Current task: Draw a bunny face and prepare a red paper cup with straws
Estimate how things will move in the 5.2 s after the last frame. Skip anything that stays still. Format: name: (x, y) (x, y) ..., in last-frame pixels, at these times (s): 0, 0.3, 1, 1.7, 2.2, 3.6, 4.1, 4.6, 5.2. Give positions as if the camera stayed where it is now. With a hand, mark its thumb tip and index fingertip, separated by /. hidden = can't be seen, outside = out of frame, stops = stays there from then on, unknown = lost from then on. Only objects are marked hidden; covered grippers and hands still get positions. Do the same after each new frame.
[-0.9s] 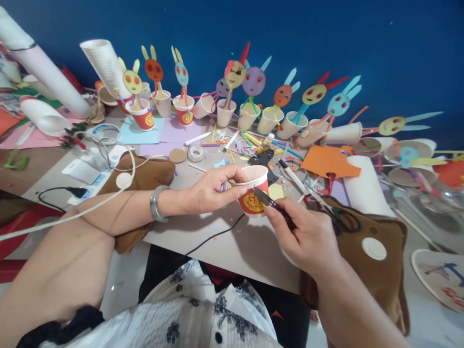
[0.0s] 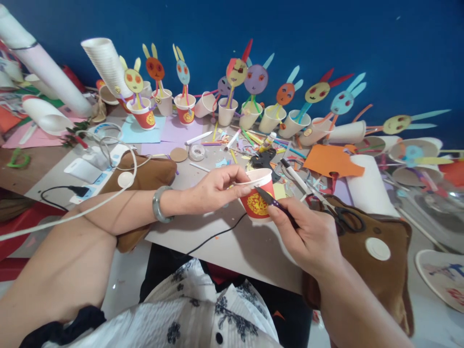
red paper cup with gold emblem: (257, 194) (258, 195) (259, 195) (259, 199) (261, 177) (266, 176) (269, 178) (271, 183) (264, 192)
small dark purple thread snips: (276, 204) (279, 203) (287, 201) (297, 194) (280, 200) (280, 196) hidden hidden (298, 189)
left hand: (261, 189)/(246, 191) (261, 188)/(245, 189) (257, 183)/(248, 182) (260, 190)/(249, 192) (251, 175)/(243, 175) (253, 182)/(238, 183) (253, 182)/(251, 183) (255, 195)/(240, 198) (243, 196)/(242, 181)
right hand: (270, 208)/(271, 215) (277, 208)/(276, 214) (253, 208)/(280, 201) (267, 195)/(290, 198) (266, 203)/(274, 198) (269, 198)/(272, 195) unknown

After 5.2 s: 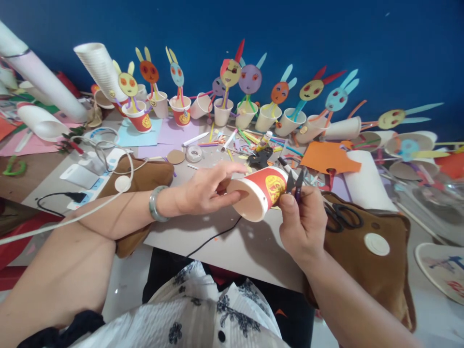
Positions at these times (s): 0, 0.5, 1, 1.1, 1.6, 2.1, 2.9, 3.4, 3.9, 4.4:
red paper cup with gold emblem: (261, 191) (246, 187) (241, 172) (241, 172) (240, 173) (242, 178) (246, 192) (248, 199) (248, 206) (246, 212)
small dark purple thread snips: (294, 188) (294, 196) (265, 204) (265, 205) (264, 207) (264, 209) (267, 215) (267, 221) stops
left hand: (241, 197)/(239, 182) (233, 192)/(233, 192) (231, 184)/(234, 187) (232, 183)/(233, 189) (230, 185)/(231, 191) (233, 187)/(235, 191) (237, 192)/(239, 193) (235, 202)/(239, 200) (239, 201)/(241, 200) (242, 201)/(241, 201)
right hand: (283, 195)/(281, 196) (277, 199)/(279, 201) (262, 212)/(265, 209) (262, 212)/(265, 208) (261, 211)/(265, 209) (261, 212)/(267, 217) (266, 218)/(271, 219) (267, 223)/(272, 229) stops

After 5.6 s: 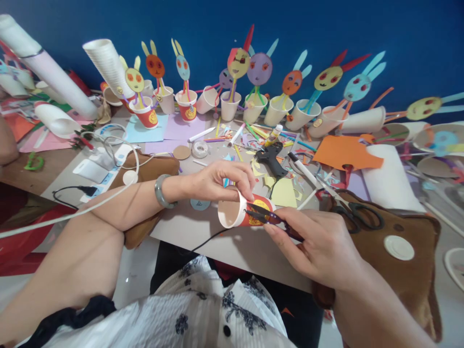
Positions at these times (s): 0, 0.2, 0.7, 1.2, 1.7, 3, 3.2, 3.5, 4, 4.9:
red paper cup with gold emblem: (248, 210) (248, 207) (251, 198) (251, 200) (246, 212) (240, 257) (238, 256) (237, 252) (255, 202) (275, 181)
small dark purple thread snips: (271, 217) (272, 215) (270, 212) (269, 213) (268, 219) (261, 230) (261, 229) (265, 222) (285, 188) hidden
left hand: (247, 199)/(248, 202) (247, 197)/(248, 199) (247, 190)/(250, 196) (247, 191)/(249, 196) (250, 205)/(248, 205) (244, 235)/(247, 227) (246, 231)/(247, 225) (245, 229)/(246, 221) (252, 198)/(246, 202) (260, 189)/(250, 184)
right hand: (270, 223)/(272, 223) (269, 220)/(274, 221) (268, 218)/(273, 218) (266, 217)/(271, 219) (267, 222)/(269, 224) (262, 234)/(267, 241) (263, 234)/(267, 240) (270, 229)/(270, 236) (254, 213)/(266, 197) unknown

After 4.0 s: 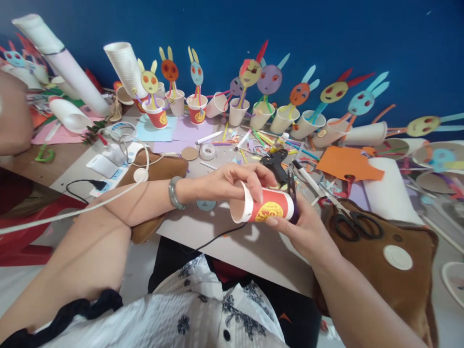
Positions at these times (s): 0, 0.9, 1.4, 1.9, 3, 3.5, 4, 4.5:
red paper cup with gold emblem: (264, 205) (285, 186) (286, 186) (252, 186) (252, 205) (250, 208) stops
small dark purple thread snips: (292, 193) hidden hidden (303, 178) (277, 198) (276, 201) (277, 206) (278, 204)
left hand: (264, 200)/(257, 204) (271, 192)/(260, 187) (277, 193)/(260, 186) (267, 169)/(260, 171) (263, 186)/(254, 189) (260, 188)/(258, 194) (262, 193)/(259, 199) (264, 191)/(258, 197)

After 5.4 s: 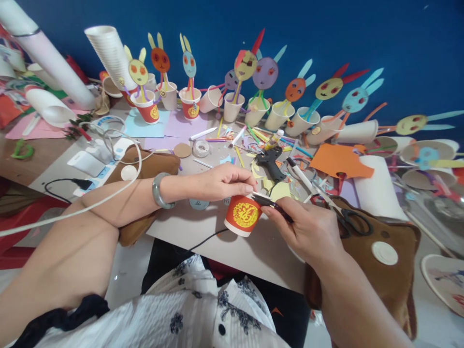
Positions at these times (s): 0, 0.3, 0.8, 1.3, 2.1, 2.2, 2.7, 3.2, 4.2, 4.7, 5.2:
red paper cup with gold emblem: (244, 212) (244, 213) (245, 213) (254, 202) (266, 188) (266, 188) (264, 195) (259, 202) (252, 207) stops
small dark purple thread snips: (270, 204) (270, 204) (270, 204) (283, 199) (282, 197) (282, 197) (282, 200) (281, 201) (279, 204) stops
left hand: (256, 191)/(253, 197) (257, 193)/(252, 197) (258, 192)/(252, 196) (260, 179)/(252, 183) (261, 185)/(252, 188) (260, 185)/(251, 189) (260, 185)/(251, 188) (259, 183)/(252, 188) (263, 186)/(252, 187) stops
right hand: (265, 209)/(278, 217) (264, 209)/(280, 218) (264, 207)/(280, 218) (273, 201)/(285, 211) (272, 198)/(285, 209) (272, 198)/(285, 210) (272, 200)/(288, 213) (272, 202)/(288, 216) (269, 203)/(287, 217) stops

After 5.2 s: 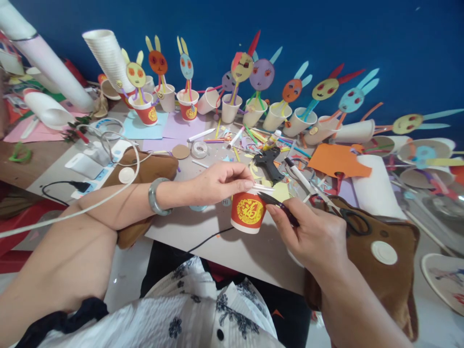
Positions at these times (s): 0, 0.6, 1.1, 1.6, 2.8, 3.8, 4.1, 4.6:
red paper cup with gold emblem: (249, 208) (249, 212) (248, 214) (248, 210) (252, 200) (253, 201) (256, 204) (251, 168)
small dark purple thread snips: (279, 206) (277, 207) (277, 208) (284, 202) (276, 207) (275, 206) (276, 206) (316, 187)
left hand: (260, 187)/(251, 189) (261, 189)/(248, 193) (261, 191)/(248, 195) (260, 186)/(249, 189) (261, 189)/(254, 188) (261, 191)/(253, 185) (263, 189)/(253, 183) (250, 153)/(245, 153)
right hand: (268, 206)/(284, 219) (268, 208)/(286, 222) (267, 210)/(289, 224) (279, 205)/(286, 219) (266, 207)/(281, 218) (268, 207)/(282, 224) (270, 206)/(282, 221) (305, 193)/(307, 204)

